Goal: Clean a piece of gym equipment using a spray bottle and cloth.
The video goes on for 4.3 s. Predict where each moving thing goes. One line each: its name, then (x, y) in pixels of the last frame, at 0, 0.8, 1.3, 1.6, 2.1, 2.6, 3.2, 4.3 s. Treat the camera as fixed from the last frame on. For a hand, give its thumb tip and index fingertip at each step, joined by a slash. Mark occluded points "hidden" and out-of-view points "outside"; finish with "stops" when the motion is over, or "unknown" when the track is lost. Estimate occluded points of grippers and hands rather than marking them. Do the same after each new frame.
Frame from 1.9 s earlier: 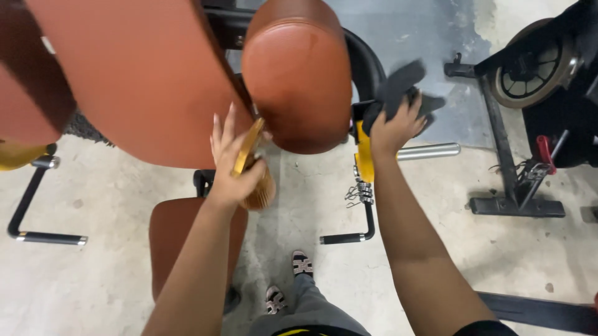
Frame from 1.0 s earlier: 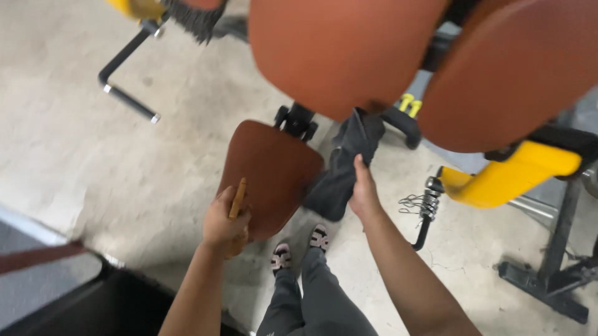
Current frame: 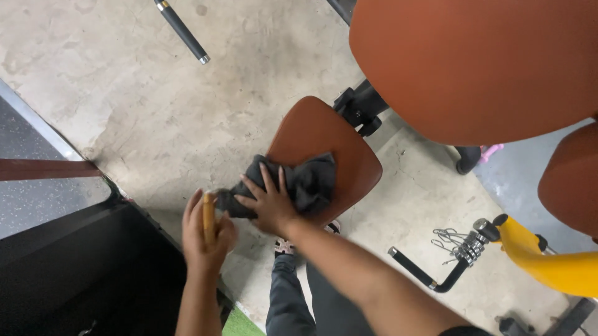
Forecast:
amber spray bottle: (214, 224) (212, 219) (227, 226) (263, 188) (286, 172) (286, 168) (286, 163) (295, 150)
dark grey cloth: (290, 185) (279, 174) (300, 86) (356, 124) (306, 204) (370, 183) (311, 196) (352, 109)
left hand: (227, 215)/(212, 194) (222, 211)/(210, 191) (233, 219)/(219, 196) (271, 184)/(261, 158) (294, 169)/(292, 145) (292, 160)/(289, 137) (291, 156)/(289, 137) (299, 148)/(294, 126)
right hand: (249, 214)/(238, 192) (248, 227)/(241, 210) (306, 101)/(316, 104) (356, 140)/(364, 140) (285, 233)/(296, 216) (382, 164)/(384, 164) (296, 226)/(304, 212) (361, 123)/(356, 108)

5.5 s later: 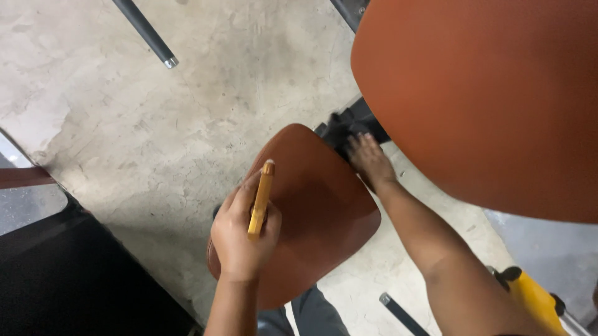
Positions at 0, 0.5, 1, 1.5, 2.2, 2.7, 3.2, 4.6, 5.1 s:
amber spray bottle: (261, 202) (265, 208) (265, 212) (267, 206) (233, 272) outside outside outside outside
dark grey cloth: (344, 136) (344, 132) (373, 168) (364, 153) (339, 191) (239, 242) (231, 258) (274, 272) (264, 263)
left hand: (266, 205)/(260, 172) (271, 208)/(265, 177) (271, 208)/(266, 179) (274, 207)/(268, 179) (239, 253)/(228, 229) outside outside outside/(125, 327) outside/(174, 331)
right hand: (362, 162)/(350, 149) (357, 152)/(350, 137) (390, 182)/(393, 163) (375, 155)/(391, 142) (336, 219)/(336, 193) (218, 286)/(200, 267) (216, 291)/(205, 273) (292, 295)/(264, 276) (248, 292)/(245, 262)

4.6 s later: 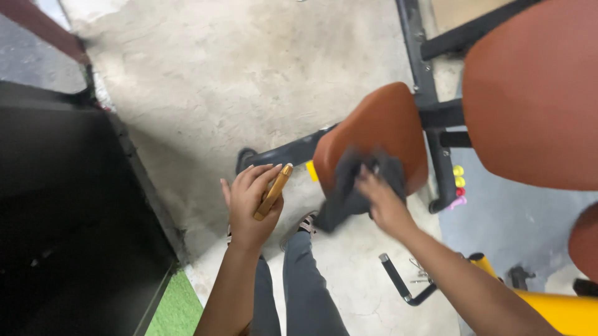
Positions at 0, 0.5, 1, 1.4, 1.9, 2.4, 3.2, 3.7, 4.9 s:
amber spray bottle: (272, 194) (328, 203) (375, 239) (506, 278) outside outside outside outside outside
dark grey cloth: (360, 185) (356, 174) (387, 178) (394, 253) outside outside outside outside (475, 303)
left hand: (278, 195)/(280, 170) (332, 202)/(341, 176) (382, 233)/(395, 199) (510, 274)/(532, 257) outside outside outside outside outside
right hand: (368, 206)/(351, 186) (330, 197)/(344, 168) (380, 191)/(397, 192) (412, 241)/(404, 227) outside outside outside (588, 318)/outside (463, 313)/(464, 295)

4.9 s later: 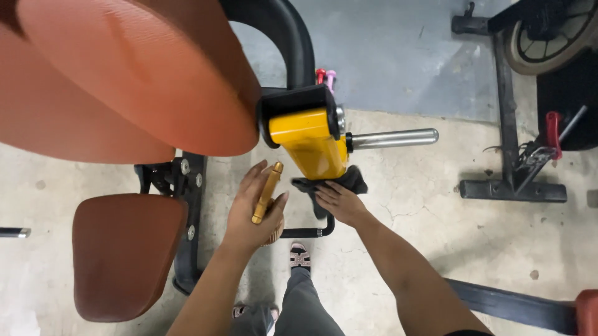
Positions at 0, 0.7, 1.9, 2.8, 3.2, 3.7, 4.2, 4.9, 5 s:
amber spray bottle: (269, 203) (305, 193) (318, 187) (323, 189) (322, 190) (306, 204) (271, 219) (227, 249) (225, 250)
dark grey cloth: (332, 187) (340, 151) (371, 138) (417, 132) (407, 140) (353, 153) (335, 158) (336, 205) (350, 214)
left hand: (284, 197)/(272, 168) (319, 193)/(316, 167) (325, 188)/(325, 154) (332, 191)/(336, 168) (332, 191)/(335, 170) (315, 199)/(313, 180) (277, 214)/(273, 194) (237, 243)/(233, 226) (236, 245)/(232, 228)
right hand: (331, 206)/(317, 195) (344, 161)/(342, 147) (382, 137)/(378, 135) (428, 138)/(436, 126) (415, 141)/(399, 135) (343, 160)/(344, 155) (303, 183)/(321, 165) (335, 219)/(339, 211) (341, 227)/(348, 219)

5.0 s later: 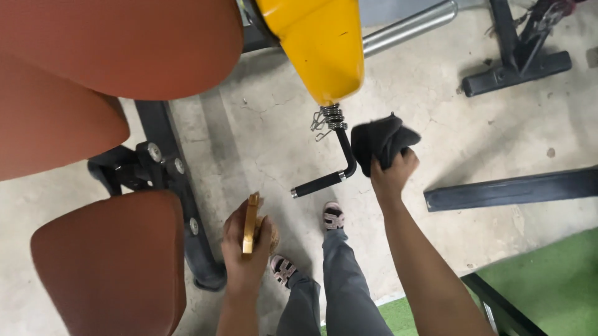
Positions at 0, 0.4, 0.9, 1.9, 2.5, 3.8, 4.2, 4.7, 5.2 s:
amber spray bottle: (256, 229) (272, 218) (286, 208) (258, 232) (256, 238) (273, 220) (293, 206) (305, 189) (216, 198)
dark grey cloth: (381, 141) (340, 160) (337, 155) (312, 182) (308, 192) (330, 166) (332, 165) (365, 157) outside
left hand: (266, 218)/(254, 199) (280, 212)/(267, 195) (293, 200)/(283, 184) (265, 224)/(256, 208) (264, 230)/(253, 214) (282, 214)/(271, 198) (301, 199)/(290, 182) (318, 181)/(309, 171) (227, 178)/(160, 135)
right hand: (375, 160)/(380, 147) (342, 175)/(357, 149) (346, 141)/(344, 140) (321, 175)/(322, 177) (294, 180)/(298, 183) (342, 184)/(330, 171) (333, 189)/(327, 178) (375, 164)/(375, 151) (350, 41)/outside

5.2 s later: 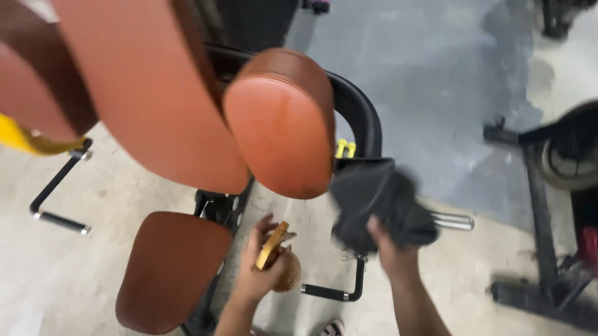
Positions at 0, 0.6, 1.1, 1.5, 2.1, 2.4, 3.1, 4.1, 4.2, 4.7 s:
amber spray bottle: (278, 258) (171, 205) (124, 199) (103, 191) (21, 237) outside outside outside outside outside
dark grey cloth: (378, 207) (261, 90) (282, 79) (251, 140) (97, 168) (16, 177) (13, 254) (40, 197) (47, 192) outside
left hand: (287, 252)/(274, 219) (182, 201)/(172, 164) (136, 196)/(125, 163) (114, 186)/(101, 157) (32, 226)/outside outside outside outside outside outside
right hand: (372, 224)/(379, 206) (228, 137)/(214, 90) (277, 128)/(265, 70) (251, 166)/(245, 151) (101, 127)/(94, 145) (38, 149)/(9, 152) (2, 249)/(8, 243) (27, 183)/(23, 154) (40, 180)/(32, 153) outside

